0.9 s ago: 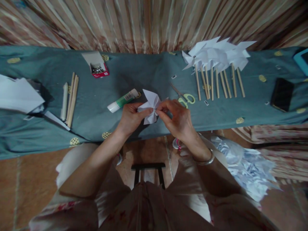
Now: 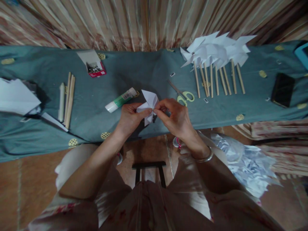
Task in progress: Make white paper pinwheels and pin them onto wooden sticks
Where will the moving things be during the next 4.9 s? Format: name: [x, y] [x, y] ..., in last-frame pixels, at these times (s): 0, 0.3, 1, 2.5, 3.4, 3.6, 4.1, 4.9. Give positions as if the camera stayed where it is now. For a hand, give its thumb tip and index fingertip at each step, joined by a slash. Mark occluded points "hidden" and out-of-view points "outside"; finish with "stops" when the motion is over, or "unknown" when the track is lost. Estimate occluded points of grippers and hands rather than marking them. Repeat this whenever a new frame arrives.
white paper pinwheel: [150, 108] [150, 108] [148, 103] [140, 97] [148, 103] [148, 104] [140, 96] [136, 95]
left hand: [153, 109]/[150, 111] [153, 111]/[150, 111] [150, 105]/[147, 101] [143, 96]/[140, 95] [150, 104]/[147, 99] [150, 105]/[146, 99] [140, 97]/[137, 95] [139, 95]/[135, 93]
right hand: [155, 110]/[156, 113] [155, 110]/[155, 114] [157, 95]/[159, 105] [143, 97]/[143, 97] [147, 103]/[148, 103] [148, 104]/[149, 103] [159, 87]/[154, 92] [145, 109]/[144, 107]

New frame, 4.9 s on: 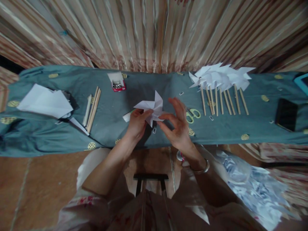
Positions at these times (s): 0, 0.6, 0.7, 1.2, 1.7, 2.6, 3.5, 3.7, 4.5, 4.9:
white paper pinwheel: [153, 110] [157, 111] [157, 111] [159, 111] [159, 112] [158, 111] [158, 112] [158, 112] [158, 113] [157, 111]
left hand: [155, 110]/[152, 108] [159, 112]/[154, 110] [160, 113]/[155, 111] [160, 115]/[158, 109] [161, 115]/[157, 109] [161, 115]/[158, 111] [161, 115]/[159, 111] [161, 116]/[159, 112] [160, 117]/[156, 117] [160, 114]/[156, 112]

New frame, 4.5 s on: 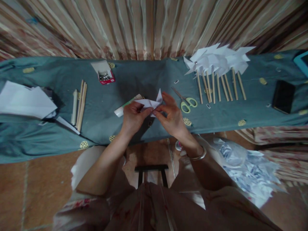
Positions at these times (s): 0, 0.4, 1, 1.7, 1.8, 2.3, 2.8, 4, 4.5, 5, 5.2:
white paper pinwheel: [152, 105] [150, 103] [147, 100] [152, 103] [152, 103] [154, 103] [154, 104] [155, 105] [155, 105] [151, 102] [148, 102]
left hand: [154, 109]/[150, 110] [153, 106]/[148, 104] [148, 101]/[143, 99] [153, 106]/[148, 101] [153, 106]/[148, 102] [154, 106]/[149, 101] [156, 106]/[150, 103] [157, 107]/[152, 104] [156, 108]/[152, 104] [152, 106]/[148, 102] [150, 105]/[143, 104]
right hand: [152, 111]/[153, 114] [153, 111]/[152, 114] [154, 115]/[152, 110] [159, 111]/[158, 113] [160, 111]/[158, 113] [160, 110]/[160, 114] [161, 110]/[160, 114] [160, 110]/[160, 115] [159, 111]/[160, 115] [160, 107]/[161, 108] [169, 100]/[168, 102]

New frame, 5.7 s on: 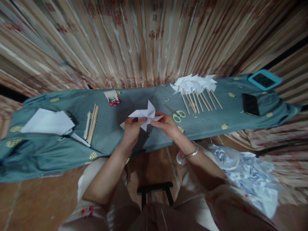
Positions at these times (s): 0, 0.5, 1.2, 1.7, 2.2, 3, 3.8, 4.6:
white paper pinwheel: [148, 117] [149, 116] [136, 117] [129, 116] [130, 116] [104, 110] [84, 108] [93, 107]
left hand: [147, 118]/[144, 114] [150, 117]/[147, 114] [137, 119]/[133, 116] [130, 117]/[128, 115] [131, 118]/[128, 114] [105, 111]/[101, 111] [86, 109]/[83, 110] [95, 108]/[92, 108]
right hand: [150, 122]/[151, 116] [152, 121]/[153, 119] [156, 107]/[155, 111] [136, 124]/[138, 119] [135, 122]/[137, 124] [134, 110]/[133, 111] [114, 100]/[114, 100] [121, 98]/[121, 100]

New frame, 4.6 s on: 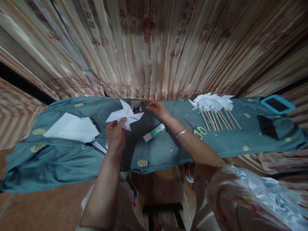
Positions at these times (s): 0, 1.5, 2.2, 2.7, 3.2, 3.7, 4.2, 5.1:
white paper pinwheel: [126, 116] [168, 132] [170, 133] [171, 134] [176, 135] [178, 138] stops
left hand: [129, 117]/[124, 117] [168, 134]/[167, 132] [170, 135]/[168, 131] [172, 135]/[169, 131] [176, 137]/[174, 135] [180, 140]/[177, 139] stops
right hand: [146, 108]/[146, 110] [180, 138]/[178, 139] [184, 137]/[181, 134] [183, 141]/[181, 144] [185, 144]/[184, 145] [181, 143]/[179, 144] stops

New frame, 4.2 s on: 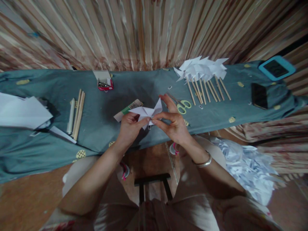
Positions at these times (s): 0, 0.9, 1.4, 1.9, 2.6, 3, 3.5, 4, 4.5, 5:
right hand: [153, 121]/[151, 122] [152, 122]/[152, 122] [151, 121]/[152, 122] [151, 121]/[152, 121] [149, 121]/[157, 111] [149, 122]/[152, 110] [151, 122]/[152, 115] [148, 122]/[150, 117] [145, 121]/[150, 119] [148, 121]/[148, 117]

